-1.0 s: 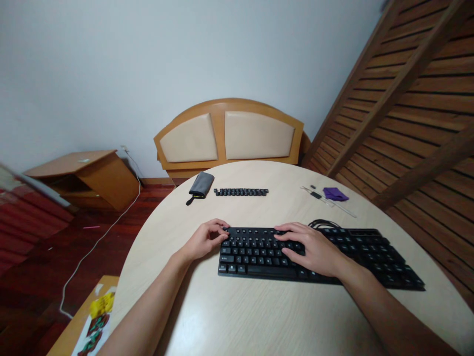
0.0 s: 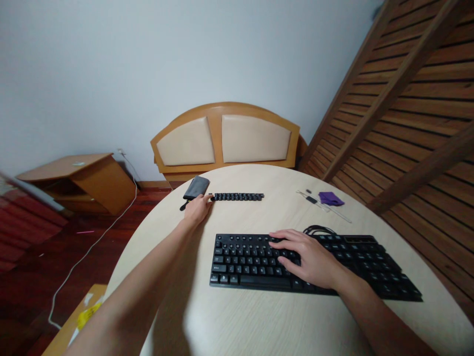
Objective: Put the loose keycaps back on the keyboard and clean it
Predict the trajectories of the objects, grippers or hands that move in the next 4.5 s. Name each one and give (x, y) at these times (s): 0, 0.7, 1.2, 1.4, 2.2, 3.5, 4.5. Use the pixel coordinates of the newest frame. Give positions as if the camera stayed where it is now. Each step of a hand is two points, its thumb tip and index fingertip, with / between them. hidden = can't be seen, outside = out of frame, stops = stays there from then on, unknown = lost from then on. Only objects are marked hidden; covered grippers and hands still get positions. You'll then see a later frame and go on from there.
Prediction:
black keycap: (212, 199) (220, 224) (219, 240) (222, 244) stops
left hand: (211, 202)/(213, 197) (220, 226)/(222, 223) (220, 242)/(222, 240) (222, 244)/(225, 242) stops
right hand: (280, 256)/(269, 247) (281, 256)/(269, 247) (285, 257)/(278, 255) (283, 257)/(275, 252) stops

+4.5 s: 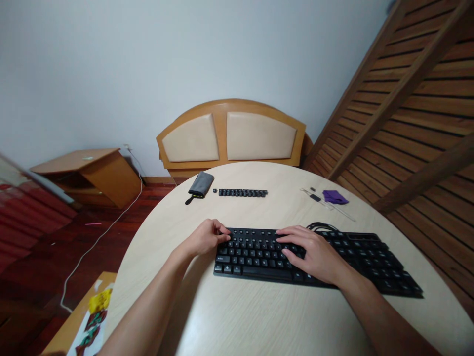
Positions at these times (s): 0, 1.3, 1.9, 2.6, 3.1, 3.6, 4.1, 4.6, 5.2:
black keycap: (221, 194) (220, 194) (221, 209) (231, 232) stops
left hand: (229, 238)/(228, 238) (219, 199)/(220, 193) (221, 210)/(220, 209) (232, 234)/(233, 234) (234, 239)/(236, 237) (234, 238)/(235, 238) (233, 238)/(234, 236) (230, 244)/(231, 233) (231, 244)/(228, 238)
right hand: (286, 249)/(277, 244) (286, 248)/(278, 243) (285, 249)/(277, 243) (285, 248)/(278, 243) (285, 248)/(277, 244) (285, 248)/(277, 244) (274, 246)/(269, 244) (236, 238)/(233, 237) (236, 238)/(234, 237)

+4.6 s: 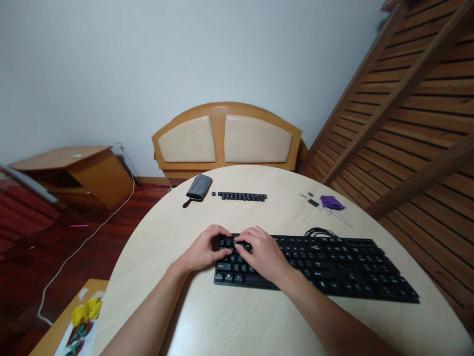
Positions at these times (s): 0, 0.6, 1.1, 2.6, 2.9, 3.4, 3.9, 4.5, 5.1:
black keycap: (223, 197) (223, 197) (223, 197) (225, 198) (223, 200) (239, 228) (242, 240) stops
left hand: (232, 251)/(233, 238) (233, 251)/(230, 245) (233, 251)/(230, 244) (223, 202)/(224, 195) (223, 203)/(223, 200) (237, 228)/(238, 224) (242, 242)/(244, 240) (243, 246)/(244, 243) (240, 245)/(245, 245)
right hand: (238, 244)/(234, 243) (238, 244)/(235, 243) (239, 245)/(235, 244) (263, 259)/(257, 240) (263, 259)/(257, 240) (264, 257)/(257, 240) stops

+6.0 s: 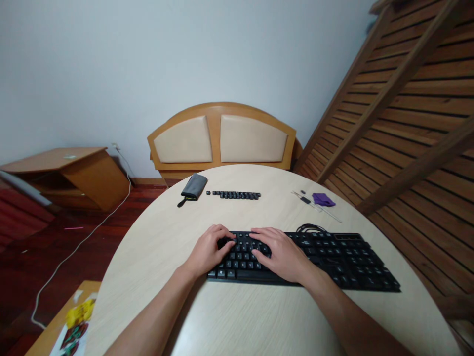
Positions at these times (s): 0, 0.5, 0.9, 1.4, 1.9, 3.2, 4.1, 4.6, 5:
black keycap: (222, 196) (222, 196) (222, 196) (222, 196) (222, 196) (239, 238) (252, 243) (246, 249) (245, 250)
left hand: (233, 241)/(235, 241) (233, 242)/(236, 241) (232, 242)/(234, 242) (232, 242)/(234, 242) (224, 210)/(223, 204) (239, 242)/(240, 238) (235, 246)/(239, 246) (242, 252)/(246, 245) (244, 252)/(245, 248)
right hand: (255, 250)/(248, 236) (255, 250)/(249, 237) (255, 250)/(248, 237) (255, 249)/(248, 237) (256, 249)/(249, 237) (255, 248)/(248, 235) (256, 246)/(251, 242) (252, 252)/(247, 247) (251, 253)/(245, 246)

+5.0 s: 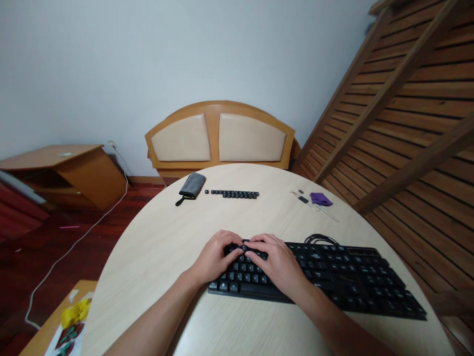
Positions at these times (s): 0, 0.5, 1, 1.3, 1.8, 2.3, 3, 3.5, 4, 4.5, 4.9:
black keycap: (224, 195) (224, 195) (224, 195) (224, 195) (224, 195) (224, 195) (224, 195) (224, 195) (224, 195) (225, 197) (231, 216)
left hand: (242, 250)/(244, 247) (242, 251)/(246, 250) (237, 247)/(241, 244) (235, 247)/(239, 249) (235, 246)/(239, 250) (236, 246)/(239, 250) (235, 246)/(239, 250) (238, 245)/(240, 248) (227, 206)/(227, 195) (224, 200)/(224, 196) (230, 218)/(230, 217)
right hand: (249, 252)/(244, 245) (250, 251)/(244, 246) (250, 248)/(244, 244) (251, 245)/(245, 242) (248, 249)/(244, 245) (248, 251)/(244, 252) (248, 252)/(246, 256) (249, 252)/(246, 257) (251, 252)/(245, 253) (251, 253)/(245, 252) (251, 252)/(244, 248)

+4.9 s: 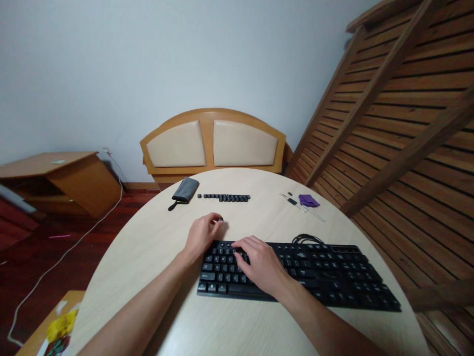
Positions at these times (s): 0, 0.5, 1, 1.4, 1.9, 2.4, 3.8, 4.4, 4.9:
black keycap: (221, 220) (232, 246) (240, 244) (238, 248) (237, 249) (237, 250) (236, 250) (231, 250) (231, 250)
left hand: (220, 222)/(221, 220) (235, 249)/(232, 247) (231, 251)/(235, 247) (231, 251)/(235, 250) (231, 252)/(235, 251) (231, 251)/(235, 250) (231, 252)/(235, 251) (226, 238)/(228, 241) (218, 204)/(220, 196)
right hand: (238, 253)/(232, 250) (240, 250)/(232, 246) (246, 249)/(241, 244) (246, 254)/(241, 249) (244, 251)/(239, 247) (244, 252)/(241, 251) (244, 253)/(239, 259) (248, 288)/(241, 241) (246, 285)/(242, 239)

